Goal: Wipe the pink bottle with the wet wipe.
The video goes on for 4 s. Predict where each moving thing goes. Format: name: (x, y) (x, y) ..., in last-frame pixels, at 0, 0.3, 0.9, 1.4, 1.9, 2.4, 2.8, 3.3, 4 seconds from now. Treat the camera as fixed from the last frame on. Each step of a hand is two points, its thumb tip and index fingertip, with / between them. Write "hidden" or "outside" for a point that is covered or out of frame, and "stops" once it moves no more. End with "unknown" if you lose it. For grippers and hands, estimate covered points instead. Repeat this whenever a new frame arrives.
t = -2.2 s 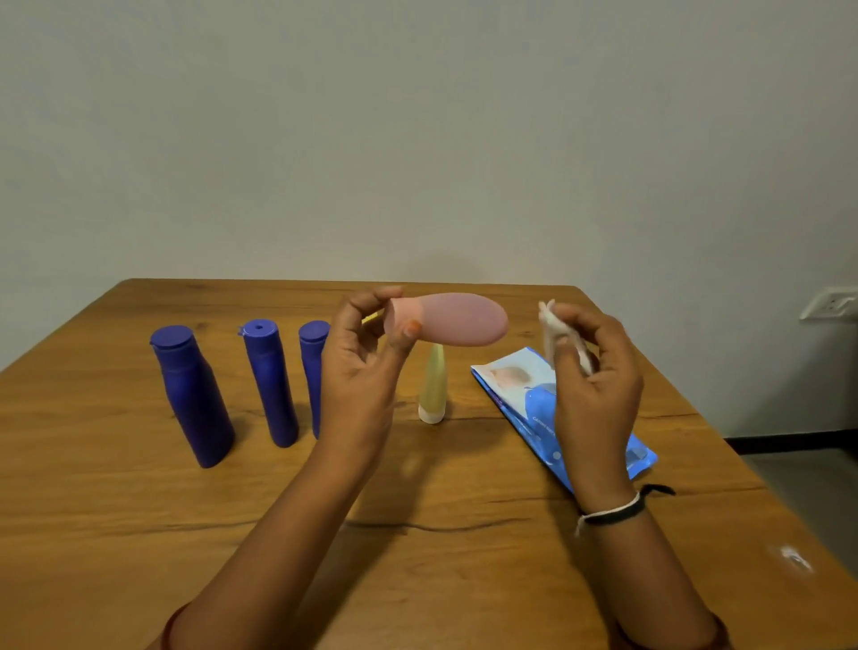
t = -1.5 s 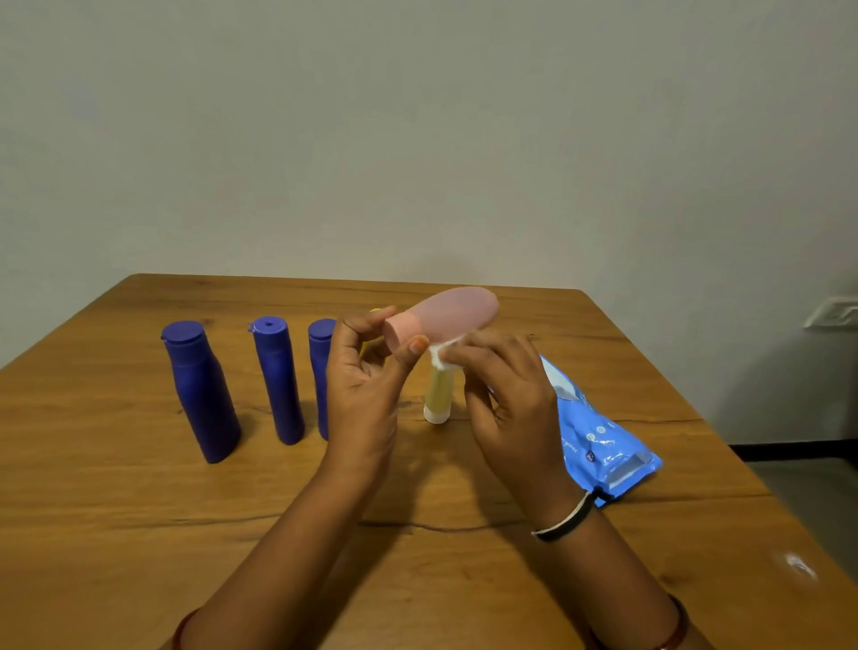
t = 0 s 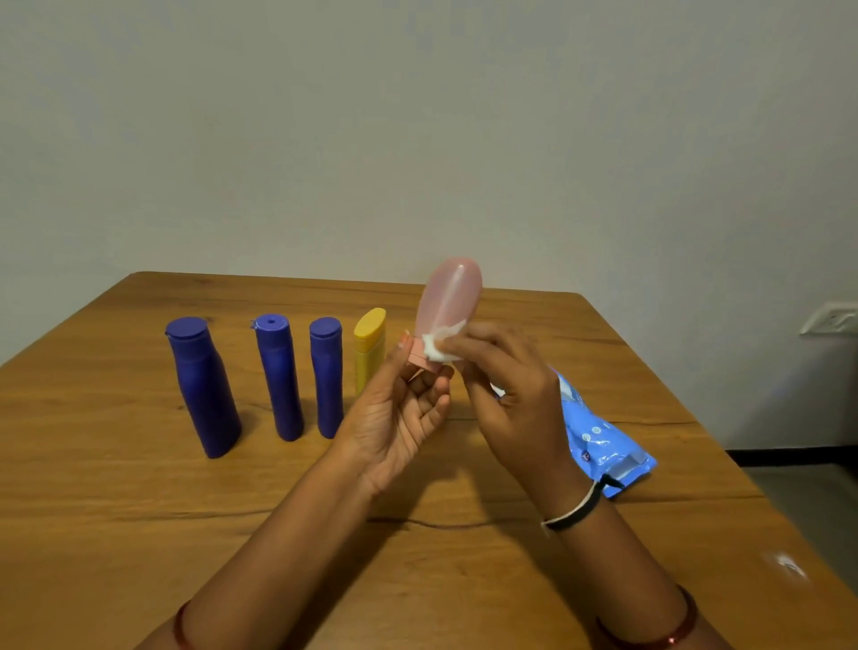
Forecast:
pink squeeze bottle: (446, 308) (457, 317) (463, 320) (455, 324) (438, 361) (489, 408) (495, 414) (504, 395) (507, 387)
white wet wipe: (441, 343) (493, 282) (459, 349) (483, 366) (505, 404) (514, 403) (519, 391) (524, 385) (542, 370)
left hand: (414, 335)/(451, 344) (426, 341)/(455, 359) (434, 349)/(453, 353) (465, 370)/(476, 355) (473, 394)/(446, 347) (480, 442)/(482, 405) (492, 449)/(492, 423) (501, 427)/(492, 403) (506, 411)/(493, 384)
right hand: (471, 361)/(447, 339) (516, 294)/(499, 271) (477, 365)/(457, 341) (495, 374)/(474, 362) (503, 400)/(498, 382) (508, 394)/(501, 376) (515, 385)/(515, 369) (525, 379)/(523, 364) (539, 378)/(546, 361)

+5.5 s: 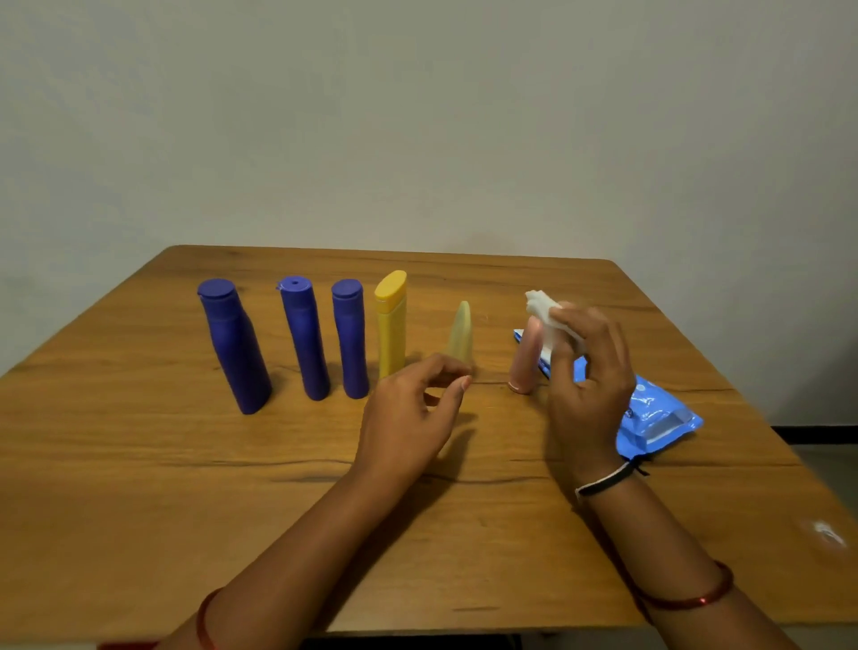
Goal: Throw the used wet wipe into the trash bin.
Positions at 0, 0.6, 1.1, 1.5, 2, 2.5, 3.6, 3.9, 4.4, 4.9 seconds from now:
white wet wipe: (546, 315) (368, 366) (342, 256) (304, 263) (304, 274) (301, 279) (291, 278) (313, 259) (321, 260) (347, 274)
small blue bottle: (351, 338) (351, 338) (351, 338) (351, 338) (351, 338) (359, 341) (381, 328) stops
left hand: (465, 375)/(472, 368) (280, 361)/(292, 355) (266, 285)/(219, 255) (317, 294)/(282, 275) (311, 298)/(288, 286) stops
right hand: (568, 335)/(558, 316) (381, 364)/(369, 348) (356, 264)/(340, 226) (306, 250)/(282, 247) (320, 265)/(285, 268) (317, 265)/(290, 274) (314, 271)/(284, 274) (327, 254)/(299, 246) (331, 259)/(304, 245) (351, 274)/(327, 260)

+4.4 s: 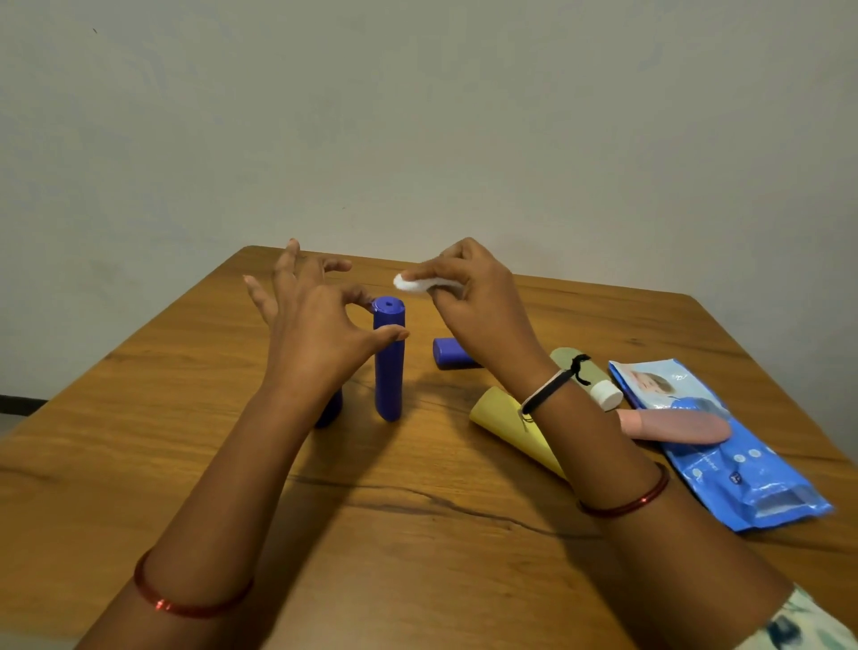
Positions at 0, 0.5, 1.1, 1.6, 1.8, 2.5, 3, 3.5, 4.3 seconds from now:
white wet wipe: (420, 283) (441, 298) (434, 284) (341, 299) (309, 273) (315, 295) (314, 298) (306, 327) outside
large blue bottle: (330, 406) (330, 406) (330, 406) (330, 406) (330, 406) (306, 364) (311, 358) (310, 367) (310, 367)
blue bottle with nozzle top: (389, 359) (389, 358) (376, 387) stops
left hand: (401, 323)/(376, 304) (404, 325)/(377, 303) (356, 303)/(315, 248) (286, 357)/(262, 309) (318, 358)/(287, 307) (329, 344)/(318, 326) (329, 344)/(315, 332) (299, 378)/(245, 321) outside
right hand: (429, 282)/(404, 266) (445, 299)/(424, 283) (432, 287)/(415, 259) (346, 301)/(336, 267) (335, 291)/(307, 257) (327, 306)/(306, 282) (331, 303)/(301, 293) (305, 320)/(289, 292) outside

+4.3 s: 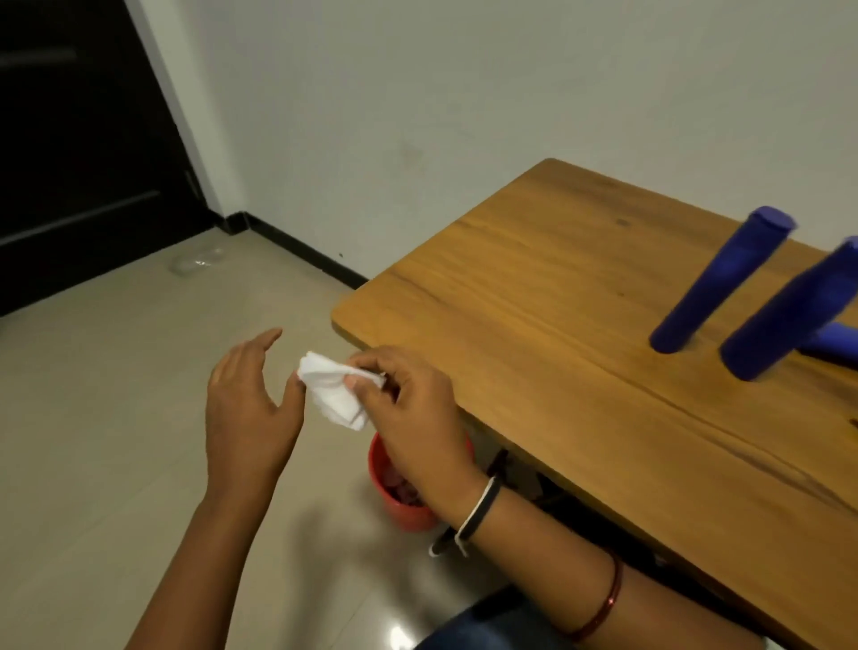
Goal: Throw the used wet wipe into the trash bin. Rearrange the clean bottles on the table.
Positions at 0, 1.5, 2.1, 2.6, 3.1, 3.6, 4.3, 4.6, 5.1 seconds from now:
white wet wipe: (335, 389) (413, 443) (437, 468) (437, 468) hidden hidden hidden hidden hidden
large blue bottle: (719, 281) (719, 281) (719, 281) (719, 281) (719, 281) (719, 287) (707, 201) (692, 209) (696, 206)
left hand: (296, 371)/(278, 332) (331, 451)/(305, 421) (283, 441)/(246, 406) (443, 360)/(409, 300) (639, 340)/(618, 293) (617, 300)/(598, 275) (626, 284)/(605, 254) stops
right hand: (356, 379)/(344, 369) (390, 462)/(391, 446) (325, 461)/(320, 410) (502, 380)/(490, 313) (749, 321)/(732, 271) (737, 236)/(740, 184) (728, 165)/(727, 131) (712, 173)/(710, 142) (722, 173)/(741, 105)

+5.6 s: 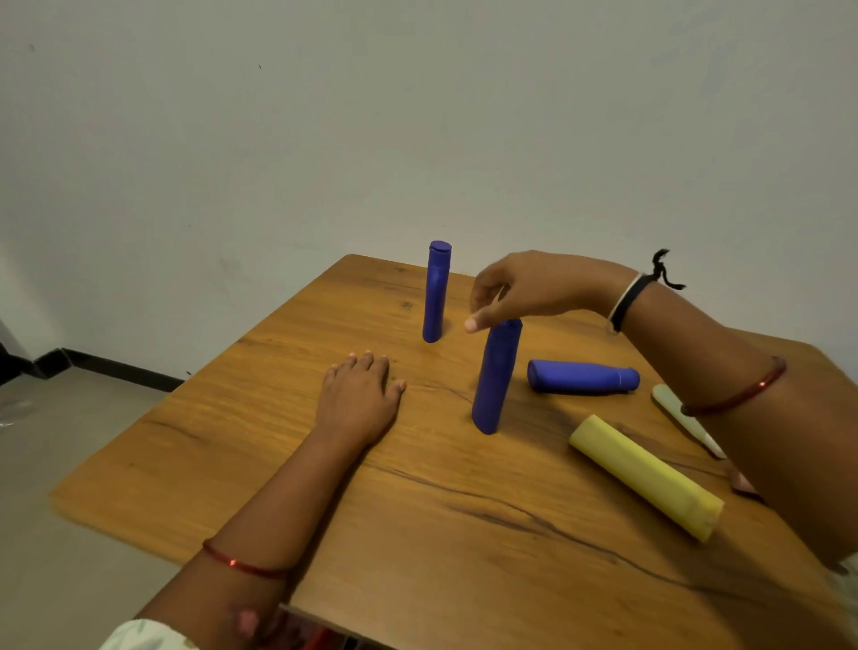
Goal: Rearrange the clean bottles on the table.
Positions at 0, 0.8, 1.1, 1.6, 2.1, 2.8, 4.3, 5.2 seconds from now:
blue bottle with nozzle top: (496, 371) (495, 304) (488, 303) stops
small blue bottle: (582, 378) (582, 378) (582, 378) (582, 378) (582, 378) (579, 377) (543, 318) (545, 318)
left hand: (402, 376)/(384, 352) (414, 380)/(394, 352) (414, 380)/(394, 350) (413, 380)/(393, 351) (414, 380)/(393, 350) (495, 405)/(478, 372) stops
right hand: (461, 326)/(471, 313) (493, 285)/(491, 259) (484, 285)/(484, 261) (486, 285)/(483, 262) (491, 286)/(491, 233) (591, 393)/(576, 354) (540, 298)/(534, 283) (545, 301)/(537, 252)

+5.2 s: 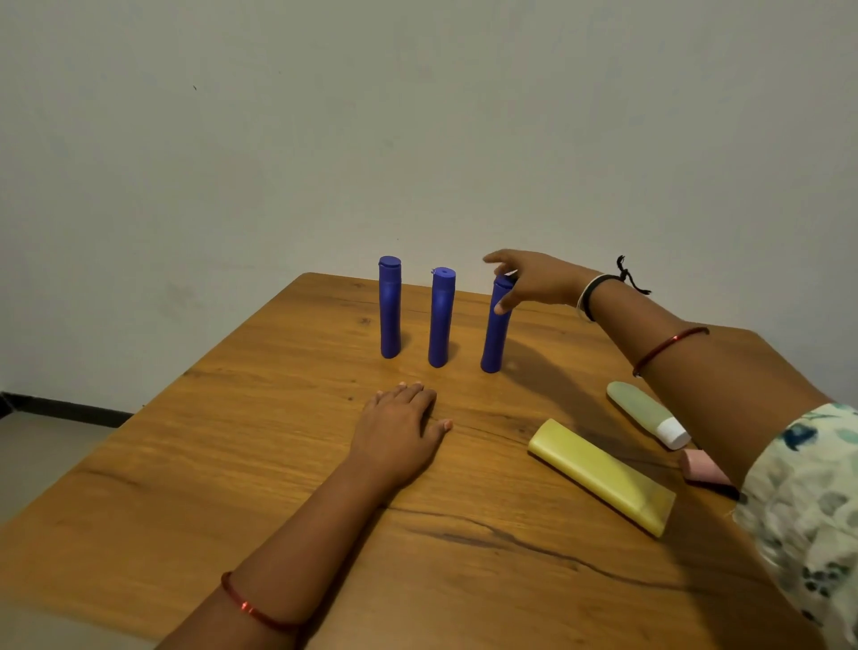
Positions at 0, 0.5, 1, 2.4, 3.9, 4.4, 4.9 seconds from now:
yellow bottle: (602, 476) (602, 476) (600, 425) (544, 339) (549, 332) stops
pale green squeeze bottle: (648, 414) (648, 414) (648, 414) (648, 414) (637, 408) (632, 347) (606, 354)
left hand: (450, 414)/(437, 381) (466, 433)/(455, 396) (468, 434)/(459, 396) (469, 431)/(460, 391) (553, 446)/(541, 405) stops
right hand: (496, 309)/(486, 261) (572, 450)/(573, 411) (597, 453)/(595, 399) (555, 334)/(540, 282) (636, 426)/(654, 406) (605, 355)/(630, 344) (589, 383)/(609, 363)

